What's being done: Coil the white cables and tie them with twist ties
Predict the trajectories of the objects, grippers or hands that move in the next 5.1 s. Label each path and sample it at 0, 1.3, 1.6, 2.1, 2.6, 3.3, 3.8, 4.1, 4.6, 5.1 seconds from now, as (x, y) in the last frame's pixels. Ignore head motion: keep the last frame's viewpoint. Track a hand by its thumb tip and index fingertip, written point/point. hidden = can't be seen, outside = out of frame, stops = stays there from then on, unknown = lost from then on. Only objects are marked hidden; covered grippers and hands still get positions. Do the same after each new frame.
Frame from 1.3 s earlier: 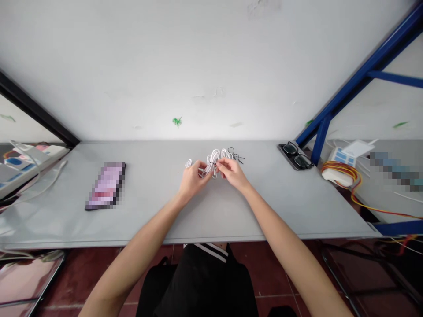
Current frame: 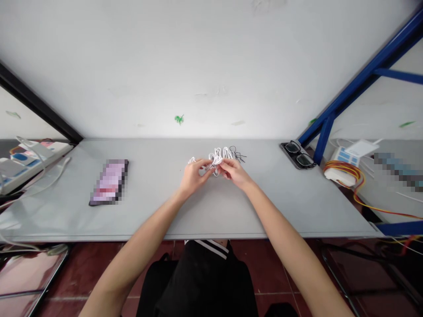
white cable: (214, 164) (215, 166) (213, 167) (216, 165) (214, 170) (207, 172) (204, 162) (203, 162) (205, 159) (201, 158)
black twist tie: (215, 166) (215, 170) (214, 166) (216, 168) (216, 167) (223, 162) (237, 152) (240, 153) (238, 154) (236, 155)
left hand: (215, 169)/(215, 165) (213, 171)/(215, 167) (217, 170)/(215, 173) (215, 170)/(214, 168) (218, 173)/(217, 175) (212, 175)/(210, 181) (209, 167)/(209, 168) (205, 165)/(202, 172) (215, 175)/(209, 166) (204, 168)/(198, 156)
right hand: (217, 163)/(219, 171) (216, 168)/(218, 172) (217, 166)/(219, 172) (217, 165)/(221, 173) (220, 165)/(227, 174) (223, 163)/(230, 172) (236, 152)/(232, 157) (242, 152)/(240, 160) (240, 157)/(239, 158) (235, 157)/(233, 158)

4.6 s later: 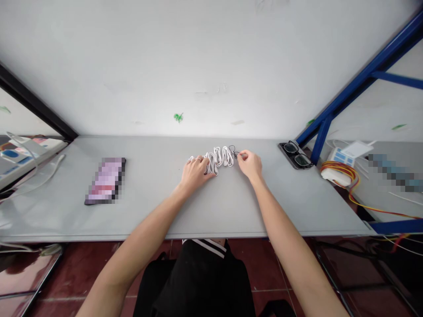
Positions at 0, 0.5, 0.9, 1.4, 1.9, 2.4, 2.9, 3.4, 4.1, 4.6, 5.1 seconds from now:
white cable: hidden hidden (188, 160) (210, 162) (210, 160) (211, 161) (210, 161) (210, 165) (211, 159) (216, 169) (192, 158)
black twist tie: hidden hidden (189, 163) (213, 162) (212, 160) (215, 164) (214, 164) (212, 163) (212, 161) (230, 154) (240, 155)
left hand: (214, 174)/(207, 165) (203, 167)/(197, 155) (187, 167)/(186, 165) (212, 169)/(210, 161) (214, 166)/(210, 162) (213, 168)/(211, 161) (212, 167)/(211, 160) (214, 165)/(214, 167) (214, 164)/(211, 166) (215, 173)/(213, 177) (193, 161)/(192, 162)
right hand: (239, 156)/(237, 157) (234, 157)/(232, 157) (225, 159)/(223, 161) (216, 161)/(215, 169) (215, 162)/(216, 169) (216, 162)/(219, 170) (216, 161)/(219, 170) (216, 164)/(216, 168) (216, 161)/(215, 168) (231, 150)/(230, 158) (243, 153)/(240, 159)

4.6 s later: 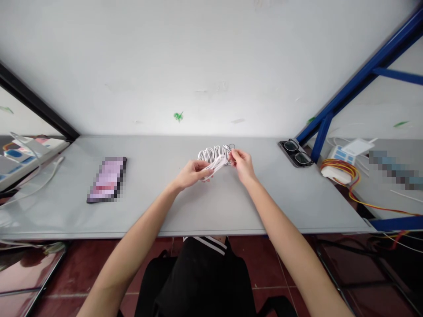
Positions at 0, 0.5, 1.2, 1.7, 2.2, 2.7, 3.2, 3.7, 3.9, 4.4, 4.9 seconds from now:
white cable: (215, 166) (192, 157) (197, 157) stops
black twist tie: (230, 152) (240, 154) hidden hidden hidden hidden hidden hidden hidden hidden hidden
left hand: (215, 171)/(213, 175) (193, 160)/(192, 161) (202, 165)/(196, 159) (200, 161)/(195, 158) (198, 163)/(193, 156) (200, 174)/(190, 157) (199, 173)/(190, 157) (199, 165)/(194, 154) (199, 163)/(197, 158) stops
right hand: (230, 148)/(230, 156) (243, 152)/(240, 157) (230, 160)/(231, 162) (230, 160)/(232, 163) (232, 159)/(232, 154) (229, 170)/(236, 152) (230, 172)/(236, 153) (230, 162)/(231, 154) (226, 161)/(229, 154) (226, 162)/(225, 158) (227, 162)/(226, 159)

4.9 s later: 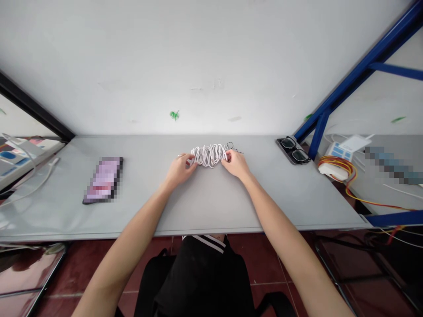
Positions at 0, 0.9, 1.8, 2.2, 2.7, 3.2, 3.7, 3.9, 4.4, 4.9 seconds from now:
white cable: (222, 153) (227, 144) (217, 142) (226, 140) (232, 139) (237, 138) (210, 147) (211, 147) (208, 151) (209, 154)
left hand: (197, 163)/(196, 159) (193, 160)/(193, 158) (204, 153)/(204, 148) (220, 162)/(222, 154) (222, 168)/(225, 149) (215, 159)/(215, 154) (211, 154)/(216, 159) (209, 154)/(209, 157) (207, 155)/(206, 160) (210, 156)/(210, 159)
right hand: (224, 161)/(224, 157) (230, 149)/(229, 149) (227, 152)/(226, 147) (232, 146)/(234, 145) (238, 145)/(239, 145) (242, 144)/(244, 144) (219, 156)/(217, 154) (218, 156)/(217, 154) (215, 158)/(218, 152) (210, 161)/(218, 153)

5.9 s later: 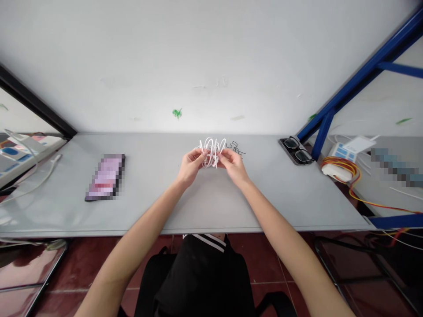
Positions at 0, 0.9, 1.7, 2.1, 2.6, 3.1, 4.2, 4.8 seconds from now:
white cable: (212, 152) (213, 150) (217, 143) (212, 154) (208, 156) (210, 156) (210, 156) (210, 169)
left hand: (210, 152)/(209, 154) (194, 145)/(195, 151) (152, 133)/(156, 138) (166, 131)/(167, 138) (163, 133)/(163, 138) (162, 136)/(160, 139) (163, 138)/(160, 142) (180, 143)/(180, 142)
right hand: (218, 154)/(218, 155) (237, 142)/(235, 149) (284, 133)/(278, 143) (263, 136)/(258, 144) (255, 139)/(252, 145) (261, 136)/(257, 144) (259, 137)/(256, 144) (247, 142)/(245, 141)

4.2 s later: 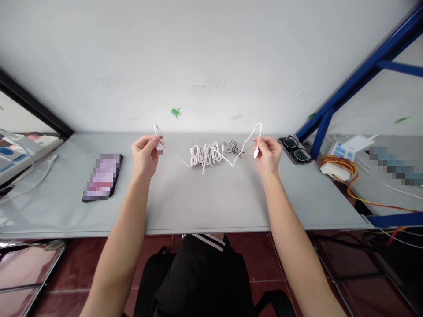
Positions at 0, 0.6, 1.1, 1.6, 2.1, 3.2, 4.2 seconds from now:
white cable: (208, 156) (208, 169) (208, 174) (214, 176) (215, 175) (217, 174) (215, 171)
left hand: (160, 138)/(158, 142) (178, 142)/(178, 141) (189, 152)/(190, 144) (200, 155)/(200, 157) (199, 151)/(197, 157) (196, 149)/(192, 156) (190, 145)/(187, 151)
right hand: (257, 137)/(255, 144) (246, 141)/(244, 140) (229, 149)/(231, 147) (231, 148)/(227, 149) (229, 148)/(230, 155) (230, 148)/(231, 155) (234, 146)/(233, 150)

